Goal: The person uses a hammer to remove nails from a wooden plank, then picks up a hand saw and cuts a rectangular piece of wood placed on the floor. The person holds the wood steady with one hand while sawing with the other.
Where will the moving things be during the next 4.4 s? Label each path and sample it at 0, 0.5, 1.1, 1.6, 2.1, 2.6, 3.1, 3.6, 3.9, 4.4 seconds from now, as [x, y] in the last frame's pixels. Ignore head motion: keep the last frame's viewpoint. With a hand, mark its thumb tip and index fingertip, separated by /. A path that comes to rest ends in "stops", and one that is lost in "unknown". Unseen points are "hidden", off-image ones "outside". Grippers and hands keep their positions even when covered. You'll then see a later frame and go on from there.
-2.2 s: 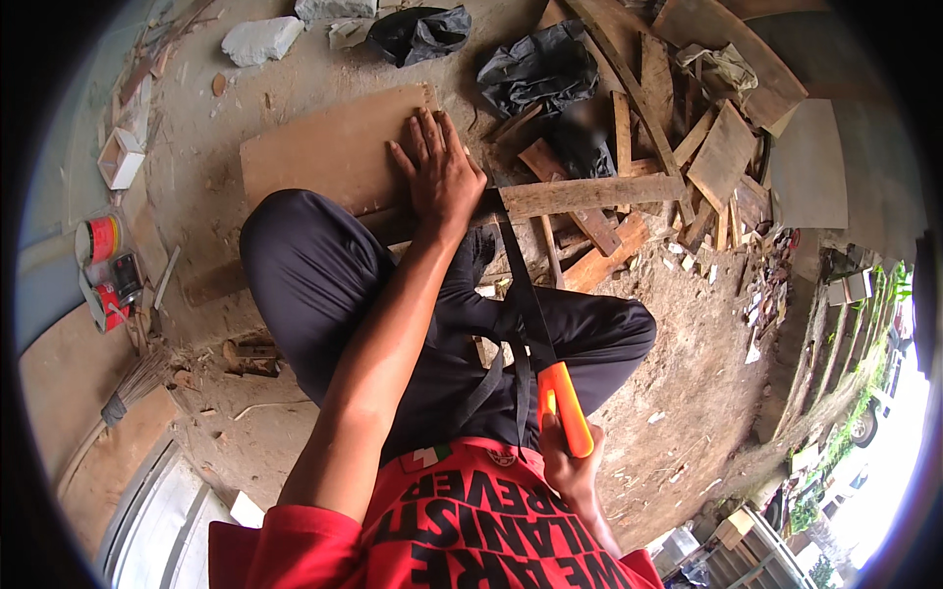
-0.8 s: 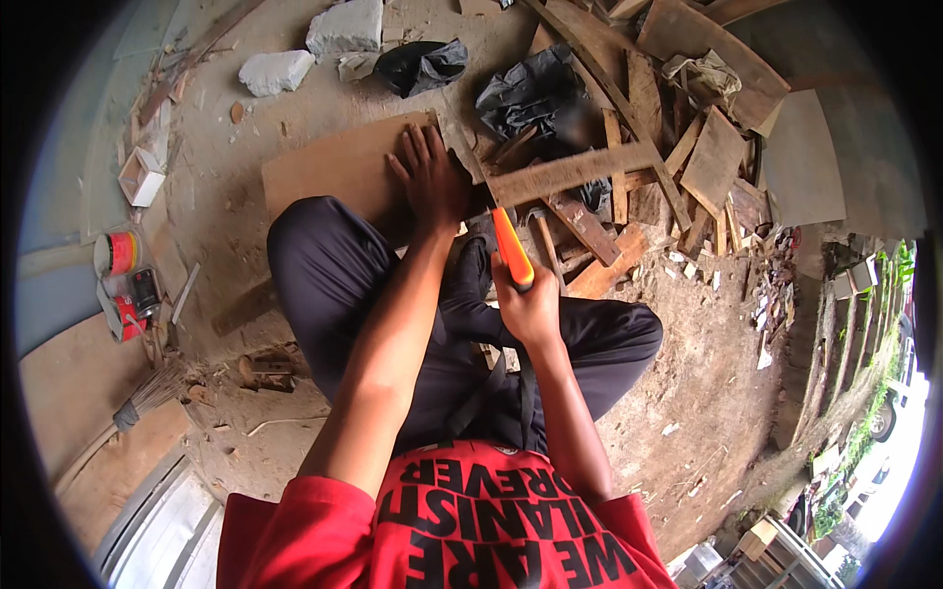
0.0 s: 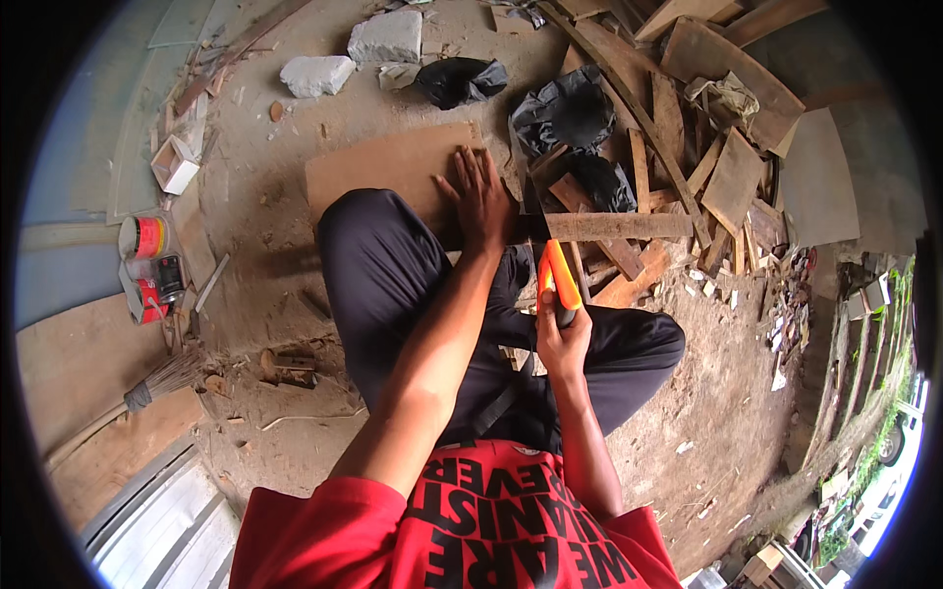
hand saw with orange handle: [551, 246] [550, 262] [535, 192] [553, 242] [563, 331] [542, 245] [539, 202] [583, 332] [537, 196] [566, 263]
left hand: [494, 182]/[481, 153] [494, 181]/[479, 151] [502, 187]/[484, 148] [505, 188]/[484, 150] [497, 181]/[479, 149] [492, 183]/[476, 147] [495, 184]/[477, 145] [493, 172]/[481, 151] [499, 181]/[495, 163] [507, 171]/[495, 202]
right hand: [544, 291]/[542, 293] [541, 322]/[541, 322] [529, 230]/[535, 241] [547, 293]/[548, 299] [553, 384]/[557, 383] [537, 299]/[540, 305] [534, 243]/[538, 251] [576, 382]/[582, 377] [534, 236]/[538, 247] [560, 315]/[566, 326]

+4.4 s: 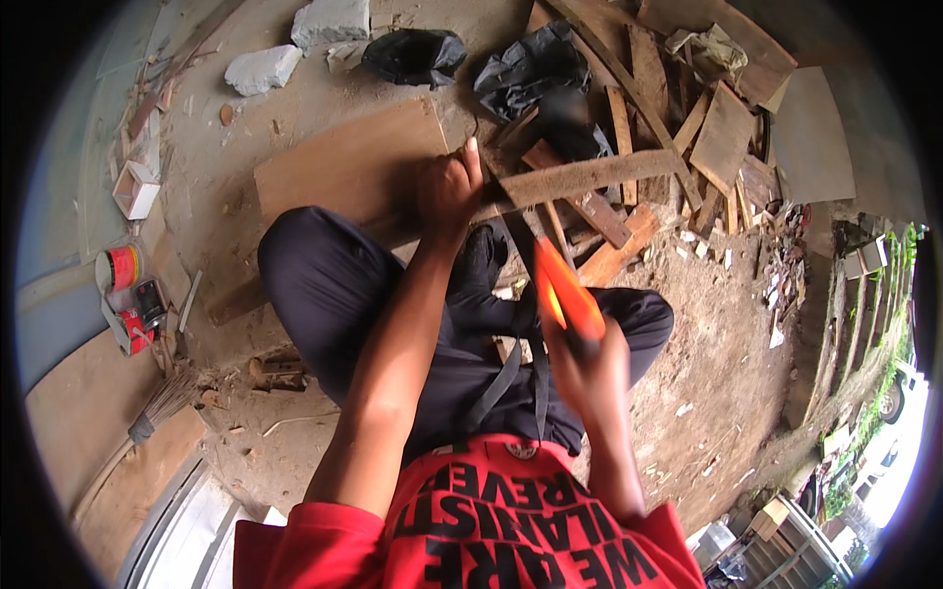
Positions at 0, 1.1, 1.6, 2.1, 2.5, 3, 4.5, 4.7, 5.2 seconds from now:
hand saw with orange handle: [541, 247] [515, 220] [488, 154] [532, 235] [520, 234] [492, 178] [616, 268] stops
long narrow wooden plank: [489, 197] [489, 197] [489, 197] [489, 197] [489, 197] [489, 197] [489, 197] [483, 196] [505, 186]
left hand: [468, 145]/[460, 179] [453, 138]/[453, 174] [456, 135]/[454, 175] [460, 138]/[455, 170] [462, 138]/[449, 162] [456, 138]/[451, 155] [460, 140]/[451, 136] [463, 149]/[449, 139] [475, 182]/[474, 147]
right hand: [537, 308]/[545, 317] [514, 281]/[522, 292] [483, 200]/[494, 204] [529, 299]/[536, 301] [518, 298]/[526, 298] [491, 233]/[499, 239] [582, 300]/[581, 312] [569, 294]/[564, 311] [569, 293]/[564, 308]

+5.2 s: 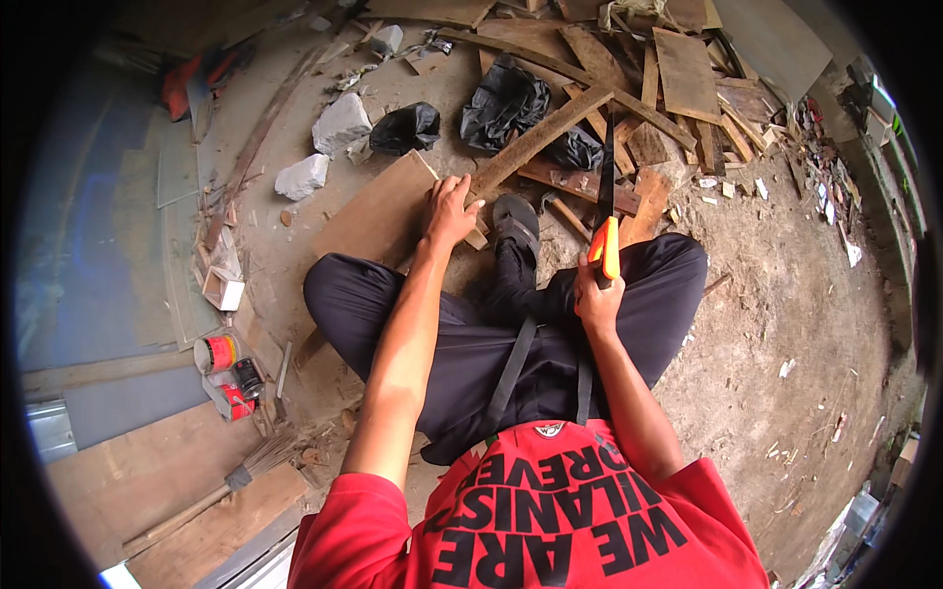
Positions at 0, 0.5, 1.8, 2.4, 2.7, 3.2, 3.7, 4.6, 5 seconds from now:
hand saw with orange handle: [607, 218] [603, 220] [522, 259] [522, 248] [525, 251] [533, 248] [517, 246] [464, 170] [502, 210]
long narrow wooden plank: [477, 184] [447, 171] [455, 204] [456, 208] [463, 208] [463, 206] [462, 198] stops
left hand: [478, 202]/[467, 175] [445, 183]/[433, 171] [455, 191]/[447, 194] [468, 197]/[456, 196] [467, 199]/[458, 201] [460, 180]/[451, 173] [458, 184]/[448, 174] [469, 187]/[445, 172] [462, 191]/[441, 173]
right hand: [580, 258]/[583, 275] [581, 259]/[584, 279] [526, 319]/[540, 323] [528, 305]/[539, 308] [532, 302]/[544, 307] [544, 283]/[554, 295] [528, 286]/[553, 302] [465, 180]/[479, 184] [510, 248]/[523, 257]

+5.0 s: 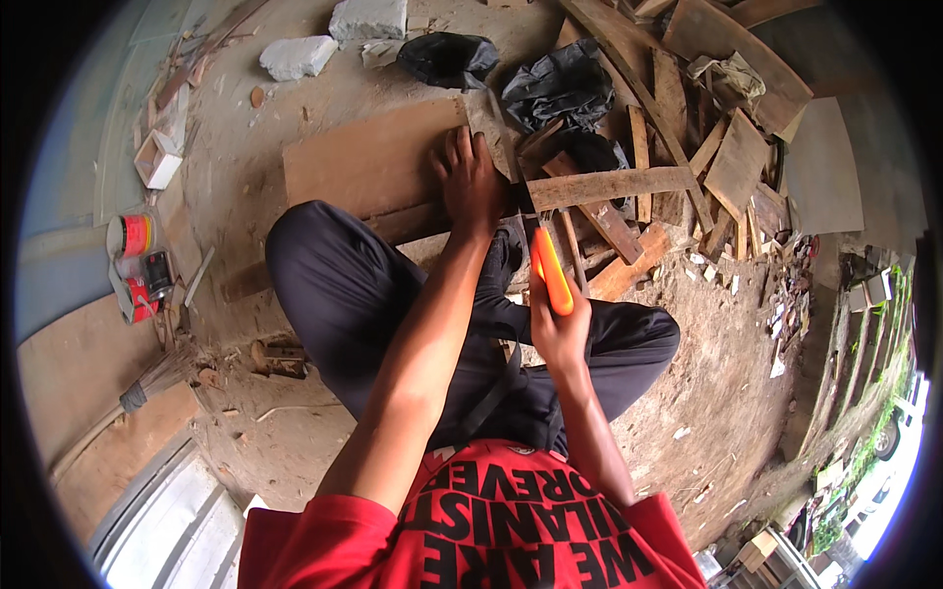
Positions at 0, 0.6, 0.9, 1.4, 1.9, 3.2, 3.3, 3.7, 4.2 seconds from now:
hand saw with orange handle: [542, 231] [550, 202] [546, 225] [577, 348] [535, 200] [556, 296] [575, 344] [537, 186] [550, 294]
right hand: [534, 277]/[540, 291] [566, 226]/[567, 228] [537, 265]/[539, 265] [568, 407]/[575, 410] [525, 238]/[533, 246] [551, 345]/[557, 354] [570, 398]/[573, 398] [541, 208]/[545, 218] [535, 353]/[547, 356]

